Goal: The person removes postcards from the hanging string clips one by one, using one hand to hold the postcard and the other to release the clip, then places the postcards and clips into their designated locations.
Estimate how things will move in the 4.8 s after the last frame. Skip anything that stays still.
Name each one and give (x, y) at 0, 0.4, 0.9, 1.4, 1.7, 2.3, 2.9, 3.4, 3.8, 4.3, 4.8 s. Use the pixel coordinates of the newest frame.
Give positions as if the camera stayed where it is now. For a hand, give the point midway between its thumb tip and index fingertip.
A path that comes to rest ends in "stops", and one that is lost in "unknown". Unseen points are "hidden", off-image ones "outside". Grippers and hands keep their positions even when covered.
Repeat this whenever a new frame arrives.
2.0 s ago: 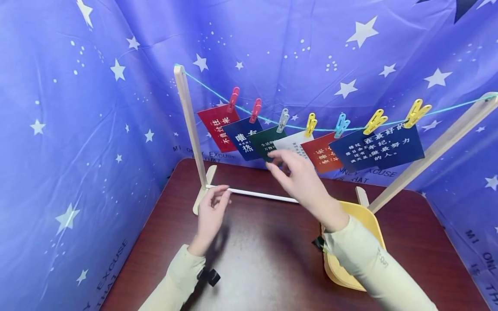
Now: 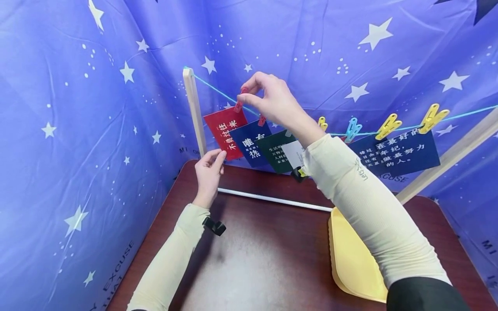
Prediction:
red postcard with white text: (225, 132) (223, 133) (222, 135) (218, 140) (216, 144) (220, 154) (237, 167) (251, 178) (260, 188) (266, 199) (272, 211)
red clothespin: (241, 100) (240, 102) (242, 98) (250, 96) (254, 99) (271, 115) (288, 139) (294, 160) (301, 180) (310, 194) (322, 216)
left hand: (230, 151) (229, 153) (224, 155) (220, 160) (216, 163) (218, 174) (233, 187) (244, 196) (251, 204) (256, 214) (262, 222)
right hand: (247, 95) (249, 91) (254, 86) (263, 85) (268, 88) (286, 107) (299, 133) (301, 155) (307, 175) (315, 189) (327, 210)

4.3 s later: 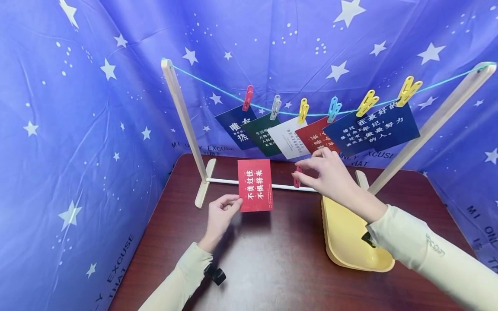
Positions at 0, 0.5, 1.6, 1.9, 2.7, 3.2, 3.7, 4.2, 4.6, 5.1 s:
red postcard with white text: (255, 185) (262, 196) (269, 218) (268, 221) (268, 228) (268, 229) stops
red clothespin: (297, 177) (311, 198) (340, 214) (340, 220) (339, 239) (338, 244) (341, 249) stops
left hand: (248, 201) (254, 209) (262, 228) (262, 231) (259, 238) (259, 239) (259, 241) (259, 239) (258, 240) (255, 229)
right hand: (302, 172) (315, 192) (343, 210) (344, 215) (342, 235) (343, 238) (343, 243) (343, 242) (345, 237) (346, 231)

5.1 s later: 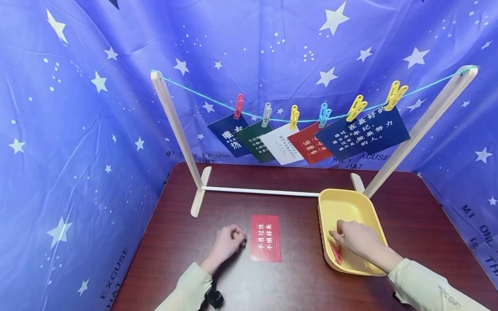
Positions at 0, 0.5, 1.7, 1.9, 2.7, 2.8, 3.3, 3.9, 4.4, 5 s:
left hand: (251, 236) (248, 225) (240, 194) (239, 187) (233, 160) (234, 158) (235, 150) stops
right hand: (343, 235) (340, 217) (283, 167) (273, 158) (246, 103) (245, 97) (245, 100) (243, 102) (246, 100) (251, 97)

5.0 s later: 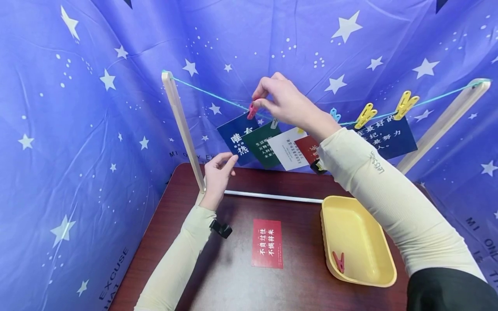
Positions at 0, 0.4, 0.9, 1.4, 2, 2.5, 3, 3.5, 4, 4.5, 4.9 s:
blue postcard with four large characters: (238, 139) (237, 138) (232, 139) (226, 140) (219, 142) (220, 146) (226, 153) (230, 159) (234, 164) (236, 170) (239, 176)
red clothespin: (253, 111) (253, 106) (253, 103) (255, 101) (261, 102) (270, 109) (281, 123) (291, 134) (303, 147) (313, 165) (322, 182)
left hand: (242, 156) (241, 156) (235, 157) (229, 159) (220, 162) (221, 166) (227, 173) (229, 177) (232, 182) (234, 187) (236, 193)
right hand: (261, 100) (264, 95) (265, 93) (268, 91) (274, 94) (286, 100) (297, 114) (305, 128) (317, 142) (325, 159) (332, 177)

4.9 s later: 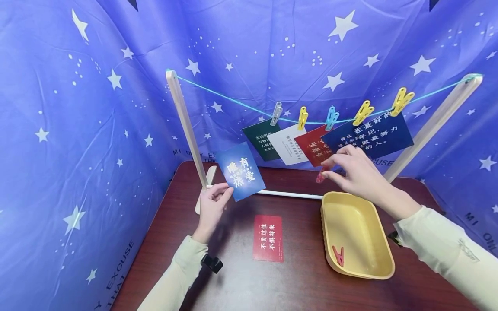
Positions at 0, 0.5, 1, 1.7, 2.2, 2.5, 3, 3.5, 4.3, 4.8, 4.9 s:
blue postcard with four large characters: (240, 172) (250, 182) (256, 195) (267, 213) (270, 225) (271, 229) (269, 234) stops
red clothespin: (321, 177) (329, 189) (334, 203) (340, 221) (345, 232) (347, 238) (350, 240) (350, 242) (352, 252) (355, 258) (355, 258)
left hand: (238, 188) (245, 197) (250, 207) (260, 224) (263, 233) (264, 236) (263, 241) (264, 242) (260, 243) stops
right hand: (330, 172) (337, 183) (342, 198) (345, 217) (349, 228) (352, 233) (354, 234) (354, 236) (357, 246) (359, 249) (359, 250)

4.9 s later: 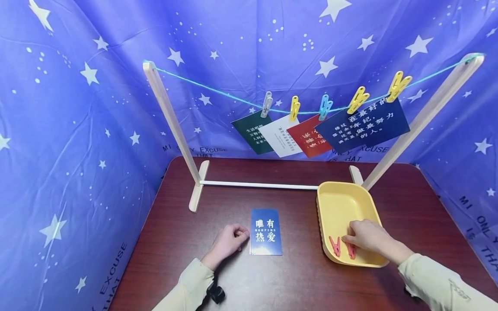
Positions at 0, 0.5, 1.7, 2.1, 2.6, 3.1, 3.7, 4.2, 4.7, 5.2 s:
left hand: (255, 236) (256, 235) (257, 234) (257, 233) (250, 223) (249, 209) (253, 196) (256, 178) (256, 163) (250, 150)
right hand: (355, 240) (353, 241) (353, 233) (354, 230) (347, 221) (331, 219) (314, 209) (306, 187) (299, 150) (277, 110)

